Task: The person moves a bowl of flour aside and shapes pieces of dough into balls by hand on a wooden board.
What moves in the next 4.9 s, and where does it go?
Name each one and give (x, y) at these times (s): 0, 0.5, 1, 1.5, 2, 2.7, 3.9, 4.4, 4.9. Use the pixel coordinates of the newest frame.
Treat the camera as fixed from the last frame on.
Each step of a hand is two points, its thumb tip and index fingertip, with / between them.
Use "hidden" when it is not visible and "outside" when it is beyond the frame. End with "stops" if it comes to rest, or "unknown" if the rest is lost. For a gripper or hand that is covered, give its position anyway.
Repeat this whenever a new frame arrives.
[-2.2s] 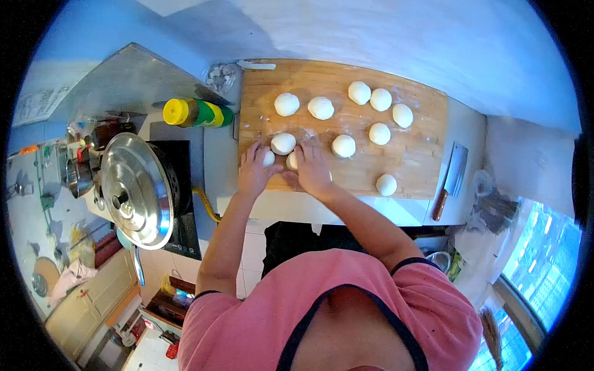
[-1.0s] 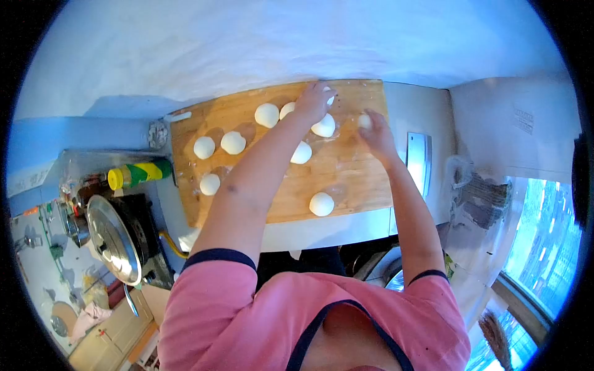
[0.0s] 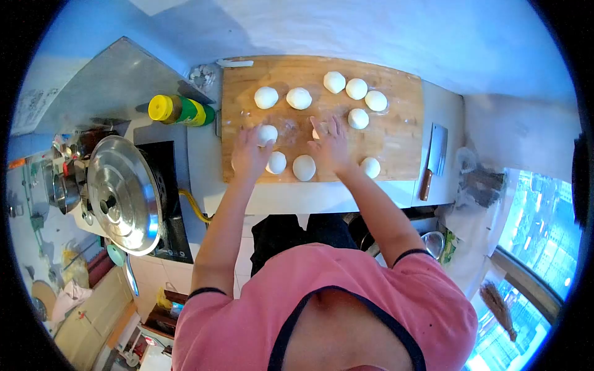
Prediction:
white dough ball: (303, 167) (303, 167) (299, 161) (297, 162) (297, 162) (297, 162) (297, 162) (297, 162) (319, 166)
white dough ball: (266, 135) (293, 128) (278, 130) stops
white dough ball: (318, 132) (324, 136) (332, 143) (332, 143) (332, 143) (337, 148) (326, 129) stops
white dough ball: (370, 167) (370, 167) (362, 164) (368, 164) (367, 166) (366, 152) stops
left hand: (269, 144)/(261, 125) (299, 141)/(305, 128) (308, 177)/(312, 168) (366, 157)/(364, 145) (368, 150)/(363, 131) (348, 151)/(344, 138) (329, 172)/(326, 147) (290, 176)/(285, 155) (307, 151)/(301, 136)
right hand: (312, 143)/(311, 123) (324, 144)/(329, 121) (359, 175)/(366, 154) (395, 158)/(394, 141) (384, 168)/(379, 150) (375, 144)/(369, 145) (357, 147)/(348, 140) (319, 157)/(326, 144) (319, 177)/(320, 155)

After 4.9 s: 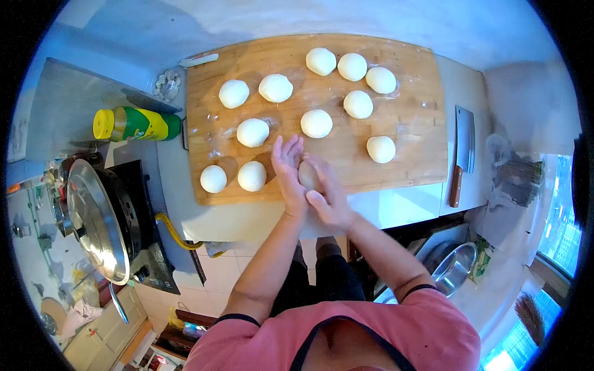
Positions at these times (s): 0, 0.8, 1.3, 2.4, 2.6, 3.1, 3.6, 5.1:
white dough ball: (213, 179) (213, 179) (213, 179) (213, 179) (220, 176) (234, 181) (199, 162) (208, 159)
white dough ball: (310, 175) (305, 167) (336, 167) stops
white dough ball: (252, 133) (252, 133) (252, 133) (252, 133) (252, 133) (250, 132) (245, 170) (233, 173)
white dough ball: (251, 176) (251, 176) (285, 177) (288, 162) stops
left hand: (288, 157)/(280, 137) (263, 198)/(256, 165) (287, 178)/(276, 160) (171, 178)/(177, 151) (189, 183)/(201, 152) (237, 185)/(213, 163) (202, 165)/(191, 150) (213, 155)/(199, 140)
right hand: (307, 193)/(308, 161) (312, 152)/(302, 143) (312, 199)/(315, 173) (258, 195)/(253, 177) (218, 165)/(216, 148) (231, 144)/(234, 126) (234, 183)/(229, 155) (225, 176)/(220, 157)

